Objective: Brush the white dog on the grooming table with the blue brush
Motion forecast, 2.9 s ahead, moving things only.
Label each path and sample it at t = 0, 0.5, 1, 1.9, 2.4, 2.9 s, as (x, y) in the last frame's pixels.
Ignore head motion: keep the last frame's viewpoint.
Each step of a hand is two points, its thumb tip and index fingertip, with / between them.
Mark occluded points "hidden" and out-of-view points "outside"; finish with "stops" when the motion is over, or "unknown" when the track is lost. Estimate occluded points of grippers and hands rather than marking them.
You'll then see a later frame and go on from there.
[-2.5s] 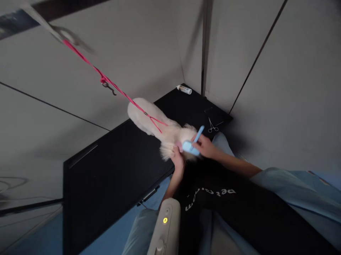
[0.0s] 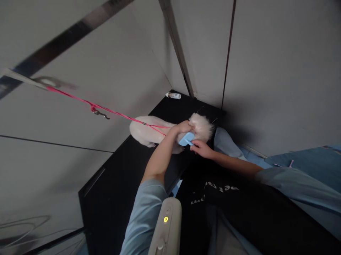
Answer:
light blue slicker brush: (188, 140) (201, 149) (199, 160) (201, 162) (196, 148) (197, 167)
right hand: (190, 153)/(192, 154) (199, 155)/(202, 157) (196, 163)/(199, 164) (195, 162)/(198, 163) (192, 160)/(195, 160) (190, 166)/(194, 167)

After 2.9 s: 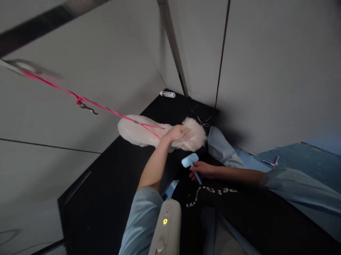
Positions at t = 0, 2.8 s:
light blue slicker brush: (191, 164) (202, 162)
left hand: (188, 130)/(183, 135) (191, 138)/(193, 138)
right hand: (185, 163)/(189, 164) (203, 171)/(204, 171)

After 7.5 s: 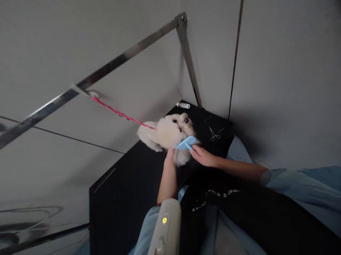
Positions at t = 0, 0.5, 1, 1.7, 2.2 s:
light blue slicker brush: (188, 145) (194, 166) (199, 142) (213, 142) (192, 144)
small white dog: (168, 134) (171, 134) (171, 136) (179, 140) (167, 146)
left hand: (179, 139)/(186, 143) (180, 137)/(181, 133) (171, 136)/(169, 136) (198, 128)/(197, 129) (184, 136)/(181, 137)
right hand: (191, 159)/(192, 162) (194, 168)/(196, 172) (196, 146)/(199, 150) (215, 146)/(216, 146) (201, 145)/(202, 144)

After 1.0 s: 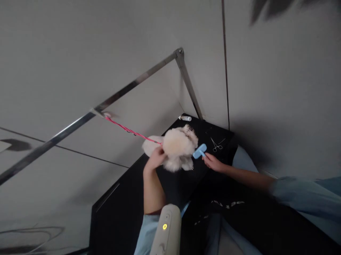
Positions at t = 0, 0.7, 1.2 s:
light blue slicker brush: (201, 152) (215, 151) (194, 154)
small white dog: (173, 147) (181, 151) (170, 156)
left hand: (173, 146)/(171, 146) (199, 138)/(198, 138) (186, 146)/(183, 147)
right hand: (198, 155)/(201, 160) (217, 155)/(219, 155) (203, 154)/(204, 153)

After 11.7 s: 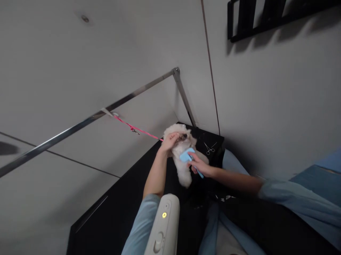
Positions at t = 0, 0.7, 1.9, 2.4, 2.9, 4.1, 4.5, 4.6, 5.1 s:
light blue slicker brush: (189, 157) (176, 166) (155, 174) (160, 188) (152, 181) (174, 177) (192, 178) (197, 164) (182, 156)
small white dog: hidden (175, 157) hidden (162, 172) (162, 173) (170, 165) (170, 165) (168, 165) (163, 168)
right hand: (184, 161)/(184, 154) (172, 169)/(175, 169) (158, 185)/(161, 183) (155, 194)/(161, 192) (154, 198)/(158, 195) (167, 183)/(172, 183) (185, 179)/(191, 183) (187, 163)/(192, 168) (171, 157)/(176, 158)

